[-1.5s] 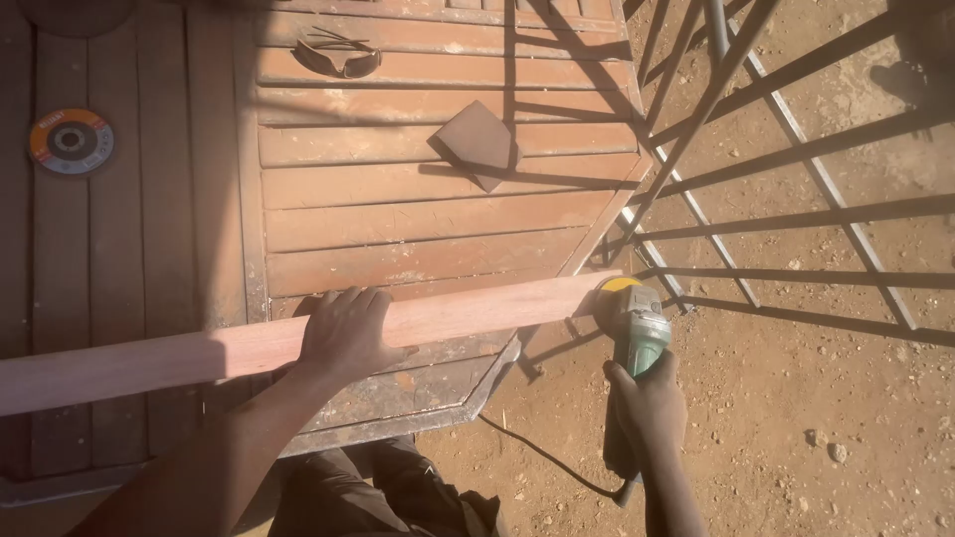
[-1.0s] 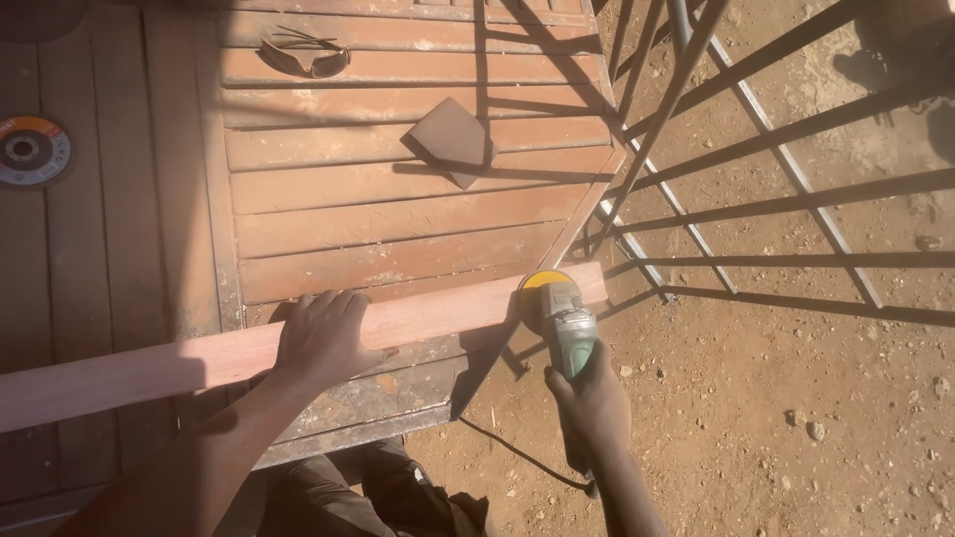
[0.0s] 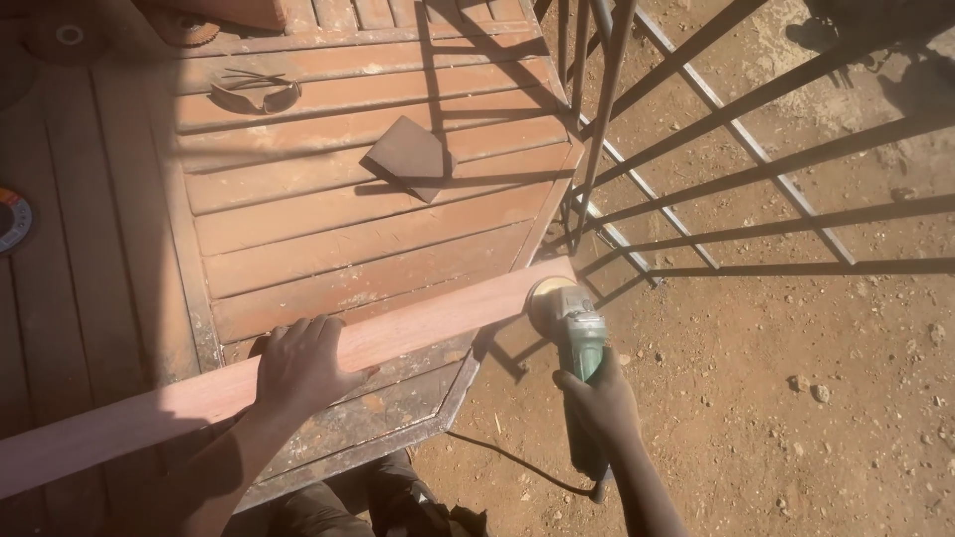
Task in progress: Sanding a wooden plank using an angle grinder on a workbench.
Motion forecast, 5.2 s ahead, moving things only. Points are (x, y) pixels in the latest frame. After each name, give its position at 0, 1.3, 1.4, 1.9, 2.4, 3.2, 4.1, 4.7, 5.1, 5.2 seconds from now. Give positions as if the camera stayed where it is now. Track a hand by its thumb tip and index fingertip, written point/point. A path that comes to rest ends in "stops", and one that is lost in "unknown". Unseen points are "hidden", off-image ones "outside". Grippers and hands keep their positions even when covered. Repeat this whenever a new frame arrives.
long wooden plank: (246, 385) (239, 386) (242, 386) (241, 384) (238, 385) (278, 373) (119, 424) (99, 433) (121, 427) (135, 421)
green angle grinder with yellow disc: (580, 346) (509, 353) (466, 368) (630, 320) (520, 317) (414, 331) (137, 449) (368, 418) (136, 501) (201, 475)
left hand: (375, 373)/(336, 336) (374, 374)/(337, 340) (371, 376)/(338, 339) (372, 373)/(335, 339) (373, 371)/(336, 339) (305, 400)/(267, 355) outside outside outside outside
right hand: (560, 379)/(586, 358) (496, 395)/(527, 370) (472, 417)/(489, 367) (602, 348)/(636, 345) (513, 360)/(540, 335) (426, 378)/(446, 345) (137, 515)/(177, 477) (329, 453)/(383, 450) outside/(174, 522) outside/(234, 493)

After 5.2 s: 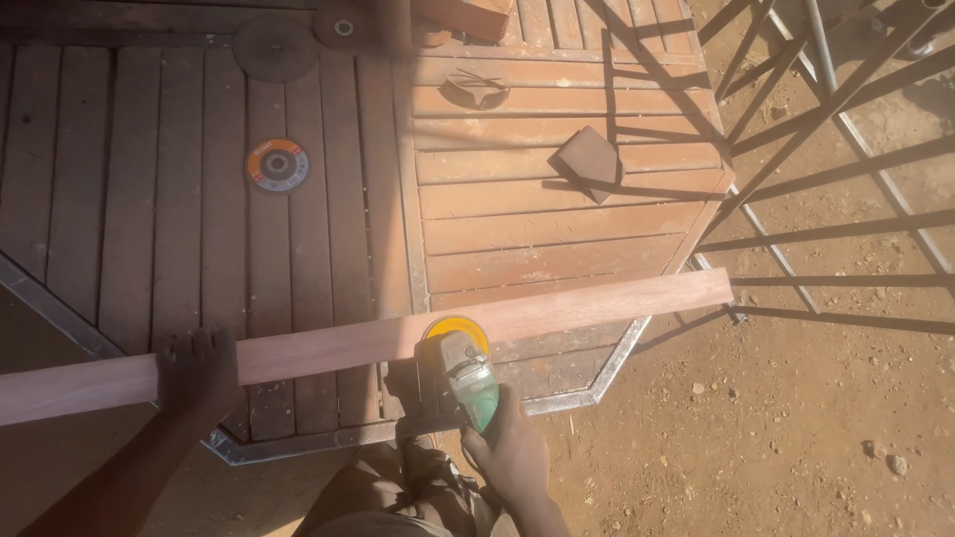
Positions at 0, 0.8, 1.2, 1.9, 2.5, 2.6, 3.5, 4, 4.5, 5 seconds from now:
long wooden plank: (363, 343) (308, 351) (284, 357) (241, 369) (229, 368) (211, 374) (47, 412) outside outside outside
green angle grinder with yellow disc: (473, 383) (382, 336) (152, 386) (257, 397) (377, 415) (339, 415) outside outside outside outside
left hand: (220, 381)/(216, 352) (202, 398)/(202, 347) (21, 426)/(16, 372) (59, 439)/(47, 393) (61, 435)/(48, 385) (57, 438)/(40, 392) outside outside outside outside
right hand: (469, 434)/(493, 403) (359, 386)/(391, 364) (142, 447)/(179, 413) (223, 453)/(263, 442) (341, 447)/(390, 450) (302, 450)/(355, 452) outside outside outside outside

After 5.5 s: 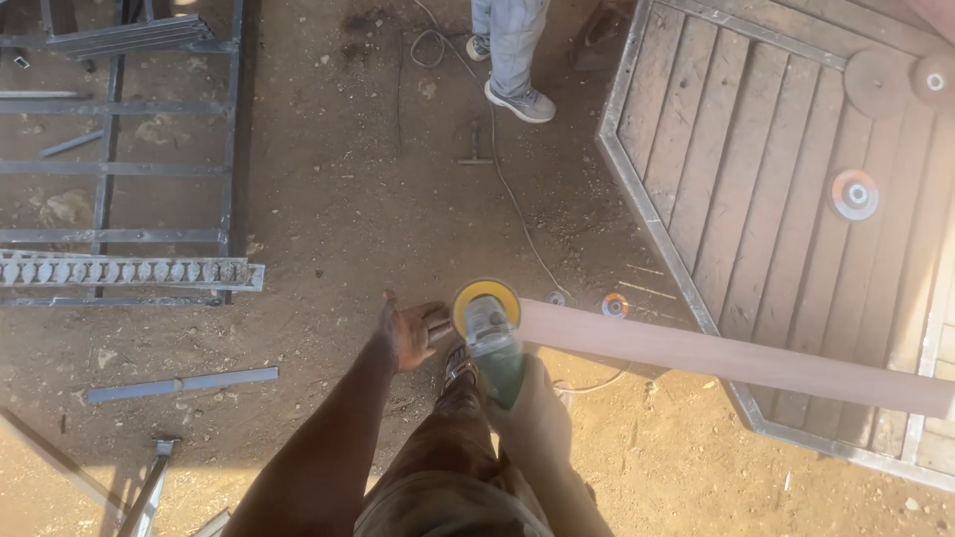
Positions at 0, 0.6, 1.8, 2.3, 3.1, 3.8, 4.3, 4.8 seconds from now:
long wooden plank: (713, 355) (791, 363) (751, 327) (793, 334) (819, 345) (811, 349) (765, 306) (819, 315)
green angle grinder with yellow disc: (495, 348) (843, 470) (576, 317) (743, 379) (634, 357) (808, 443) (948, 513) (846, 348)
left hand: (385, 290)/(446, 307) (495, 284)/(480, 275) (410, 264)/(475, 281) (470, 254)/(474, 264) (435, 277)/(460, 296) (613, 341)/(628, 303) (570, 279)/(589, 232) (648, 311)/(675, 255)
right hand: (484, 399)/(514, 378) (737, 464)/(740, 468) (549, 361)/(581, 361) (697, 401)/(718, 415) (624, 406)/(643, 401) unknown

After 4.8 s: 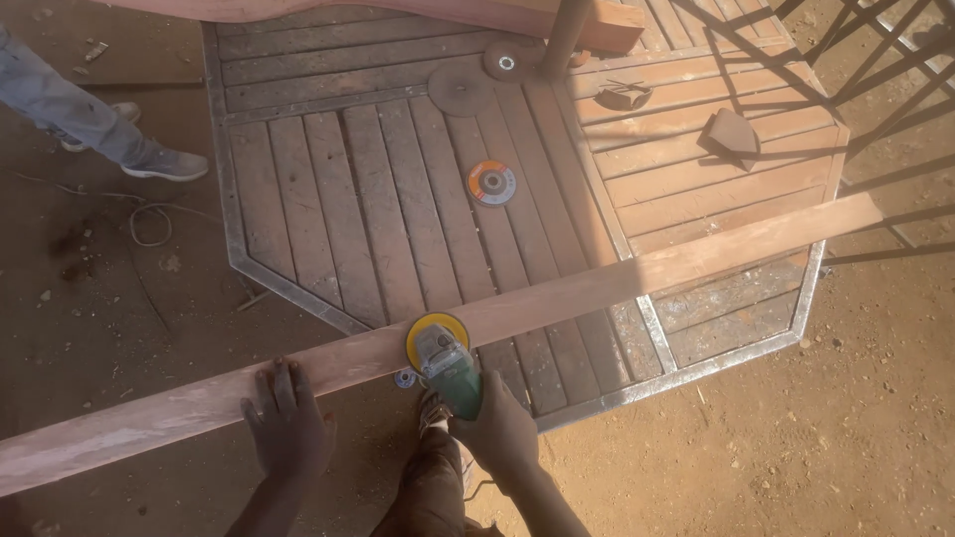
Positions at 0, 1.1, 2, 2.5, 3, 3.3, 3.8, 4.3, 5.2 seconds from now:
long wooden plank: (485, 321) (548, 295) (606, 289) (620, 283) (582, 296) (565, 300) (575, 299) (677, 269) (763, 303)
green angle grinder with yellow disc: (451, 371) (633, 261) (725, 284) (862, 251) (719, 288) (832, 265) (696, 279) (946, 209) outside
left hand: (330, 417)/(293, 366) (442, 343)/(446, 298) (587, 339)/(551, 275) (582, 319)/(565, 270) (501, 341)/(487, 291) (474, 331)/(470, 302) (484, 349)/(466, 300) (654, 298)/(644, 257) (829, 315)/(820, 276)
right hand: (458, 425)/(481, 400) (636, 298)/(650, 290) (748, 321)/(755, 300) (850, 281)/(864, 278) (745, 326)/(744, 309) (807, 290)/(834, 293) (736, 313)/(722, 297) (940, 231)/outside outside

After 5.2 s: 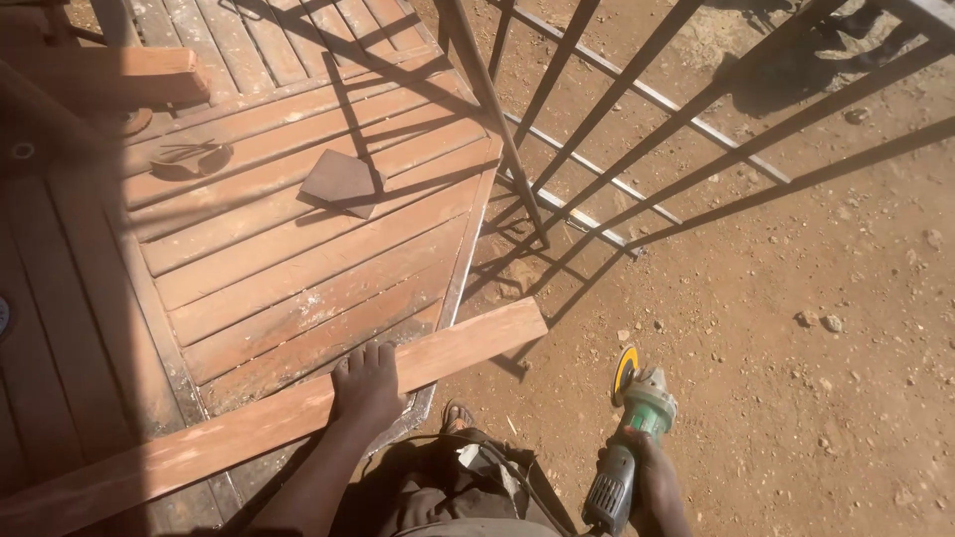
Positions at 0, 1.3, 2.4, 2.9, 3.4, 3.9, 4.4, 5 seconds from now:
long wooden plank: (276, 419) (430, 361) (417, 368) (423, 372) stops
green angle grinder with yellow disc: (639, 422) (589, 269) (575, 272) (577, 279) (584, 295) (579, 270) (582, 288) (580, 291)
left hand: (404, 399)/(386, 352) (398, 337)/(366, 363) (397, 345)/(364, 364) stops
right hand: (621, 432)/(616, 439) (609, 298)/(595, 278) (595, 301)/(578, 275) (601, 307)/(585, 280) (609, 315)/(587, 283) (603, 296)/(593, 270) (608, 309)/(597, 284) (605, 312)/(584, 282)

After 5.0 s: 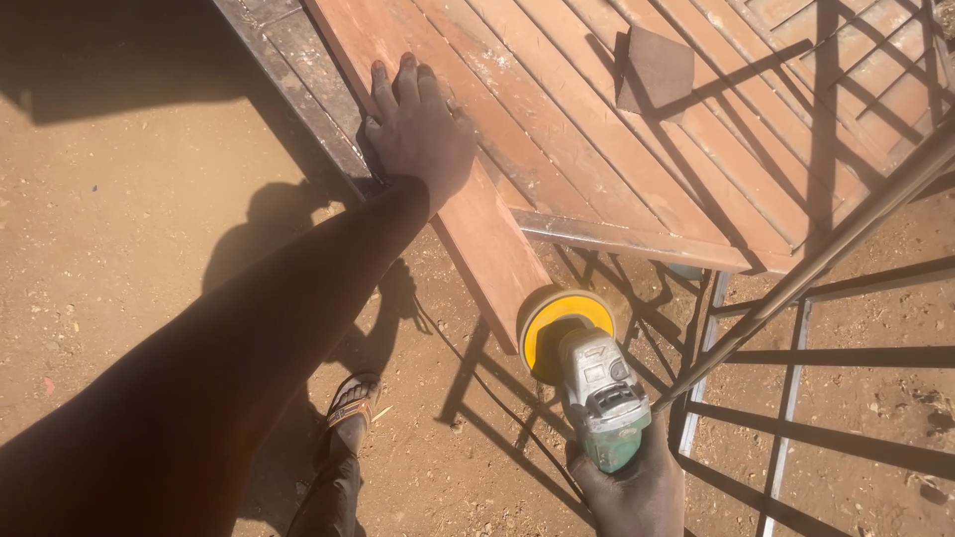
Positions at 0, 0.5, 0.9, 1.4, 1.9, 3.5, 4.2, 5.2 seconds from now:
long wooden plank: (433, 172) (430, 168) (427, 169) (433, 173) (437, 179) (454, 141) (455, 150) (460, 159)
green angle grinder with yellow disc: (600, 392) (589, 400) (586, 385) (589, 388) (594, 395) (641, 459) (655, 358) (645, 355)
left hand: (454, 114)/(423, 69) (453, 114)/(422, 71) (452, 114)/(421, 69) (453, 117)/(421, 70) (455, 118)/(425, 71) (494, 99)/(450, 50) (484, 110)/(456, 58) (484, 110)/(457, 53)
right hand: (575, 445)/(618, 402) (562, 447)/(603, 428) (561, 439)/(600, 409) (568, 444)/(610, 426) (567, 449)/(612, 431) (592, 500)/(648, 450) (619, 397)/(637, 373) (616, 405)/(648, 370)

